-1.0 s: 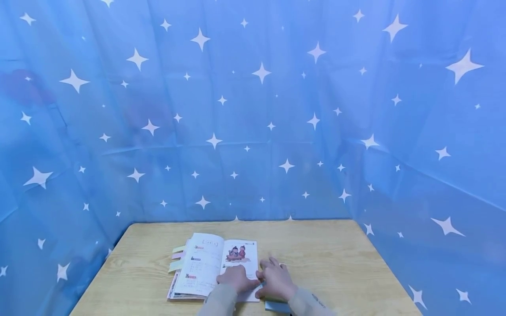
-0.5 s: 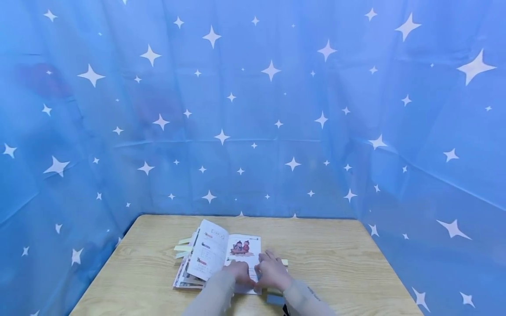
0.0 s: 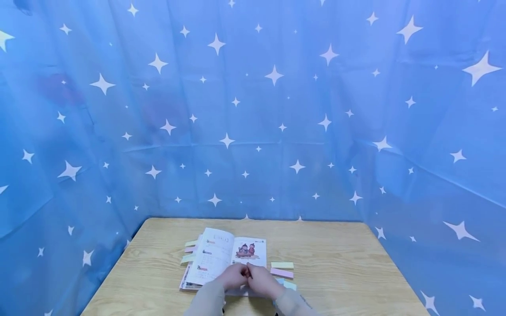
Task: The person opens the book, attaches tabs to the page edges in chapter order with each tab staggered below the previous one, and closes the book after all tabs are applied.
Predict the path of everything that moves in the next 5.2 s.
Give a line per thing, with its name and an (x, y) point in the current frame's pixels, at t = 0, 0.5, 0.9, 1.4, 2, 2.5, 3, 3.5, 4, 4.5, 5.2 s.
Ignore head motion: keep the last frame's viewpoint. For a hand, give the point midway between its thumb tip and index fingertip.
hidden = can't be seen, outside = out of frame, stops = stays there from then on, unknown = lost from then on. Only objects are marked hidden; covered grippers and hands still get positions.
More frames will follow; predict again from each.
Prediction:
pink-covered book with index tabs: (228, 262) (226, 263) (225, 263) (226, 263) (226, 263) (226, 262) (226, 259) (227, 256) (229, 256) (232, 256) (239, 256)
left hand: (253, 281) (235, 280) (233, 283) (227, 279) (215, 281) (209, 277) (206, 270) (204, 258) (204, 253) (219, 253) (237, 261)
right hand: (252, 274) (244, 283) stops

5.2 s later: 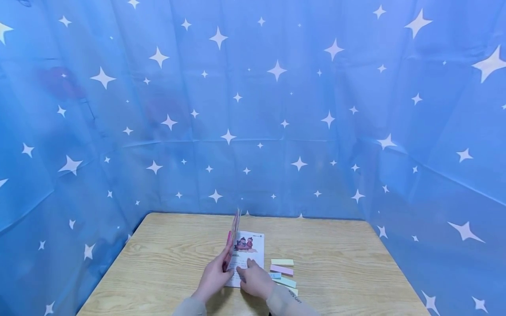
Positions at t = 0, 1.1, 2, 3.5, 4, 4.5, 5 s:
left hand: (237, 258) (251, 269) (252, 277) (236, 262) (233, 248) (233, 251) unknown
right hand: (244, 276) (261, 283) (256, 282) (245, 280) stops

